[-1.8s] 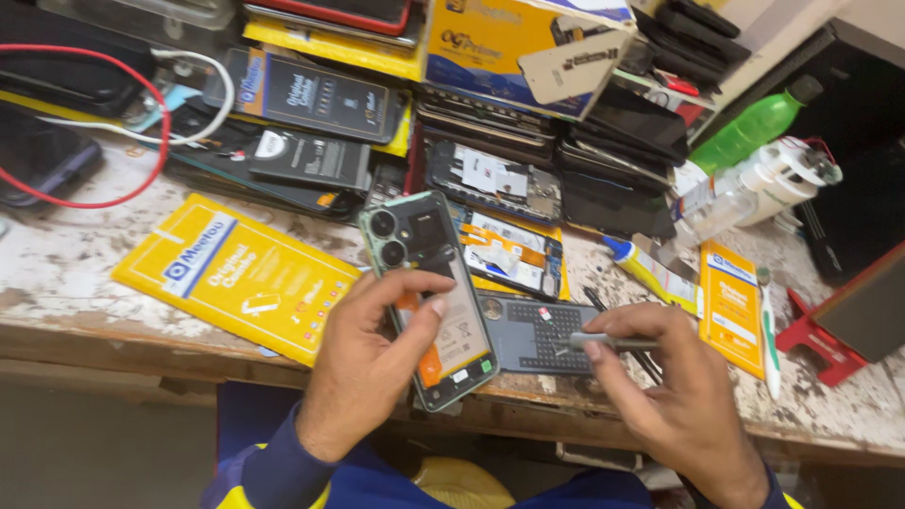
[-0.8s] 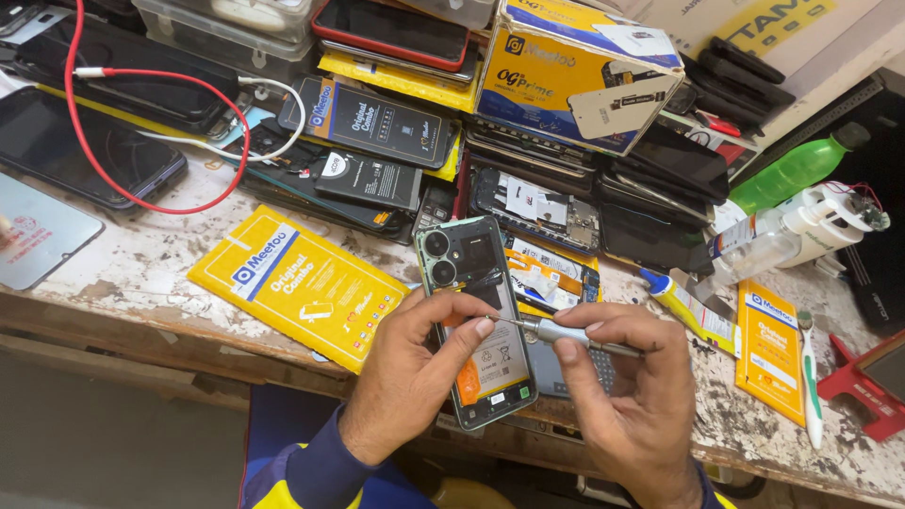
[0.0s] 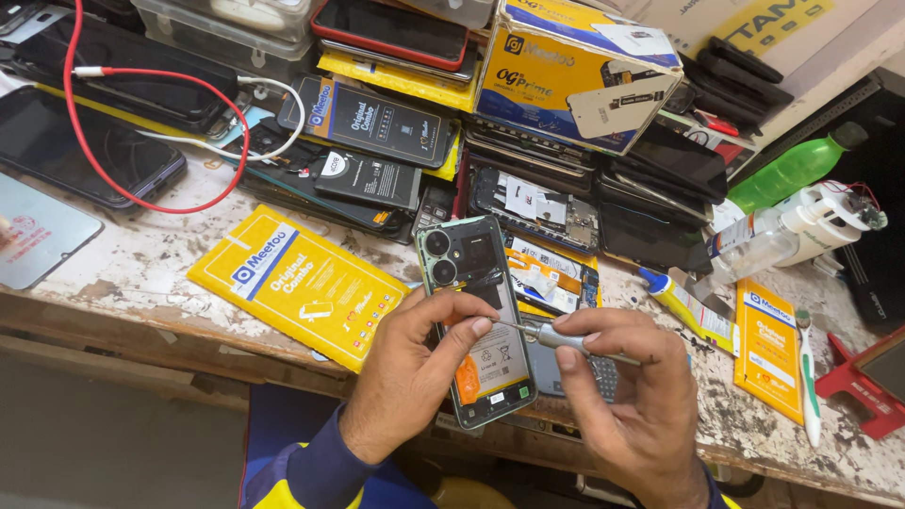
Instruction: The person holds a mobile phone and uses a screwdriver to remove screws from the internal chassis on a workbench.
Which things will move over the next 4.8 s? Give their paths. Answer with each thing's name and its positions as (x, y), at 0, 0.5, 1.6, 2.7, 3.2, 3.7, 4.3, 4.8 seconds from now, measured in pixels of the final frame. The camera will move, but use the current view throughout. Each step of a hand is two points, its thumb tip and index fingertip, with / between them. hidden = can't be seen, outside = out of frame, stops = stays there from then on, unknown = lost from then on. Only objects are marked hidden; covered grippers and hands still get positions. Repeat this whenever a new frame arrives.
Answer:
silver precision screwdriver: (568, 341) (596, 318) (512, 234) (510, 206) (487, 212) (670, 329) (647, 369) (591, 331)
left hand: (482, 325)/(488, 316) (482, 330)/(487, 302) (473, 341)/(491, 310) (479, 334)/(489, 307) (479, 339)/(490, 312) (478, 331)/(487, 303) (485, 334)/(493, 307) (499, 339)/(498, 311)
right hand: (565, 358)/(599, 341) (587, 335)/(624, 314) (519, 254)/(520, 222) (501, 222)/(501, 191) (490, 219)/(491, 193) (661, 334)/(693, 315) (645, 376)/(668, 360) (598, 336)/(621, 316)

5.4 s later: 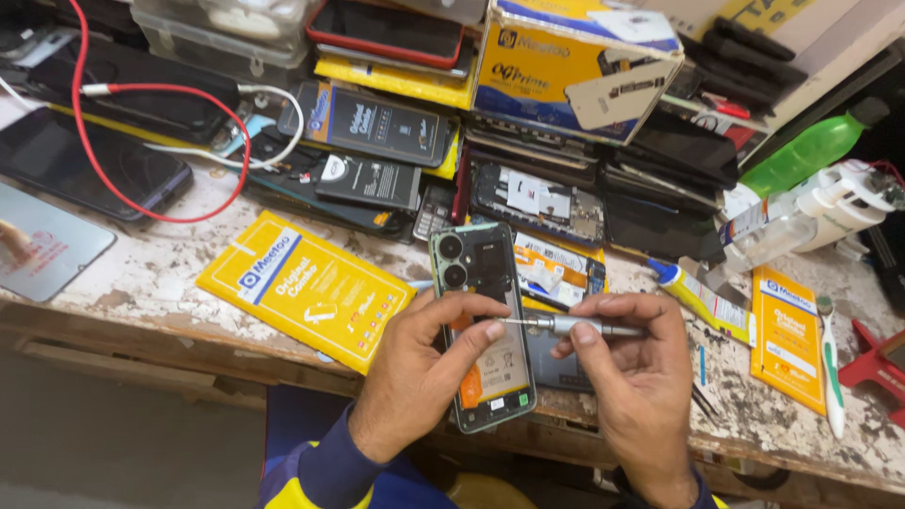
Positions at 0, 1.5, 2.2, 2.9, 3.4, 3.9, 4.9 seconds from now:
right hand: (582, 330)/(606, 309) (575, 342)/(603, 322) (583, 345)/(617, 325) (577, 352)/(613, 336) (586, 351)/(624, 335) (580, 351)/(612, 334) (575, 352)/(609, 334)

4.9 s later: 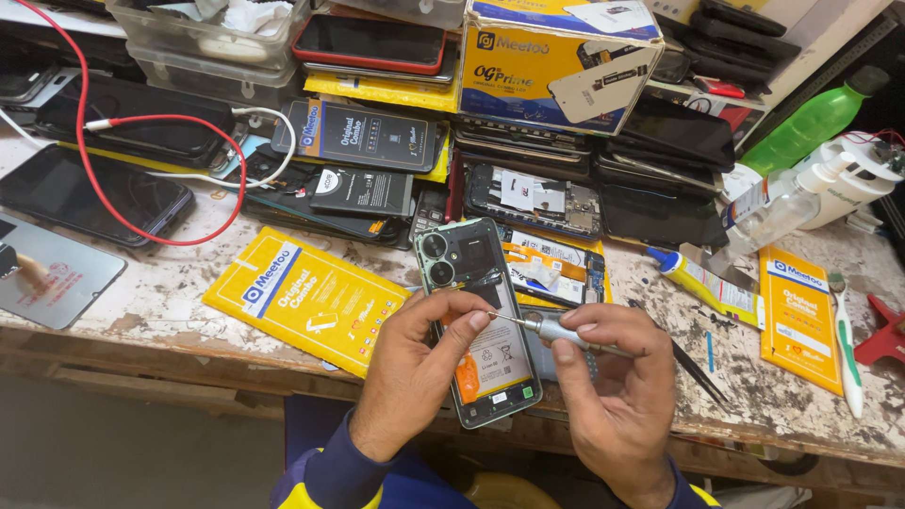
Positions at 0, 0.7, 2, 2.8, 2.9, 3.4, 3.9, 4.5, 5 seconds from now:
green smartphone with exposed battery: (478, 322) (480, 324) (476, 336) (463, 342) stops
silver precision screwdriver: (561, 332) (562, 337) (573, 276) (462, 286) (460, 286) (438, 269) (443, 272) (432, 263) (425, 269)
left hand: (481, 320)/(486, 316) (481, 320)/(486, 318) (475, 336)/(483, 333) (467, 340)/(473, 337) (467, 341)/(473, 339) (465, 338)/(468, 336) (464, 336)/(470, 333) stops
right hand: (563, 348)/(593, 328) (561, 352)/(588, 335) (580, 299)/(602, 279) (480, 307)/(478, 286) (478, 309)/(473, 286) (453, 285)/(437, 254) (454, 290)/(432, 264) (435, 269)/(423, 240) (433, 284)/(408, 250)

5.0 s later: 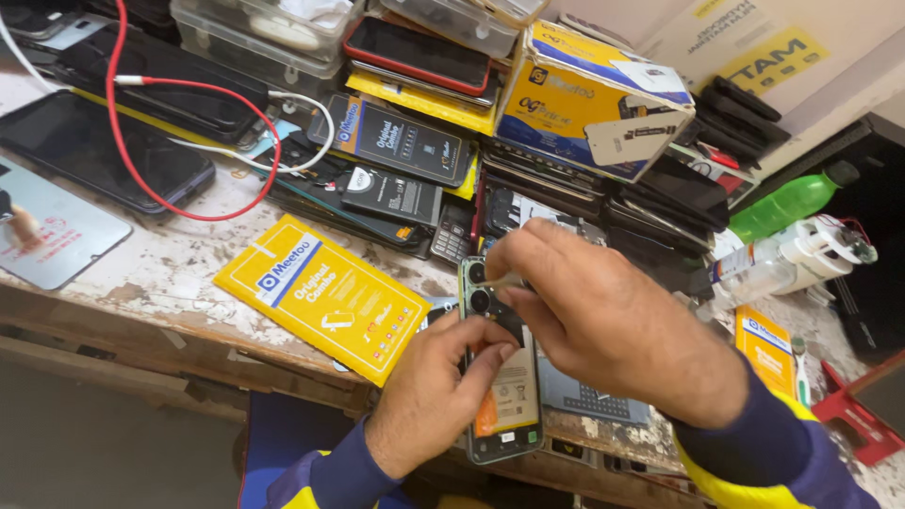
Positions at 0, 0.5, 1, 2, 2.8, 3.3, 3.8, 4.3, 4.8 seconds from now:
green smartphone with exposed battery: (501, 359) (504, 352) (515, 351) (518, 353) (519, 352) (522, 355) (522, 355) (502, 317) (498, 315)
silver precision screwdriver: (508, 287) (606, 359) (598, 372) (592, 367) (595, 370) (595, 368) (593, 369) (633, 379) (619, 420)
left hand: (500, 350)/(504, 347) (502, 342)/(512, 339) (513, 346)/(520, 342) (516, 341)/(524, 341) (516, 343)/(525, 342) (513, 339)/(528, 337) (515, 341)/(529, 342) (505, 341)/(509, 288) (503, 354)/(507, 284)
right hand: (509, 302)/(498, 267) (600, 376)/(628, 360) (592, 390)/(615, 378) (590, 388)/(616, 374) (589, 389)/(616, 378) (591, 385)/(617, 375) (586, 388)/(613, 376) (630, 402)/(664, 389) (610, 435)/(641, 431)

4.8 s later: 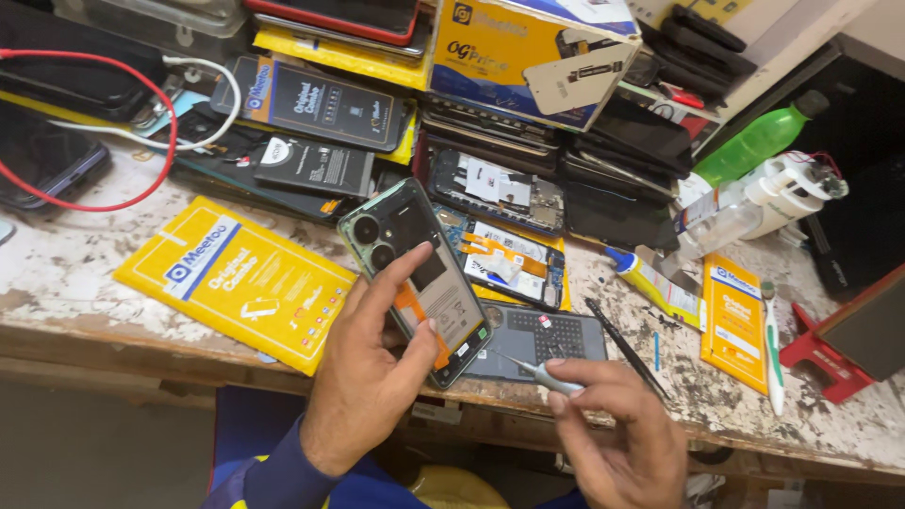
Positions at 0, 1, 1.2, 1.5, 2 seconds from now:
silver precision screwdriver: (560, 382) (525, 361) (522, 360) (525, 363) (552, 374)
right hand: (553, 397)/(581, 392) (529, 383)/(548, 374) (526, 382)/(544, 373) (527, 382)/(546, 373) (555, 398)/(574, 385)

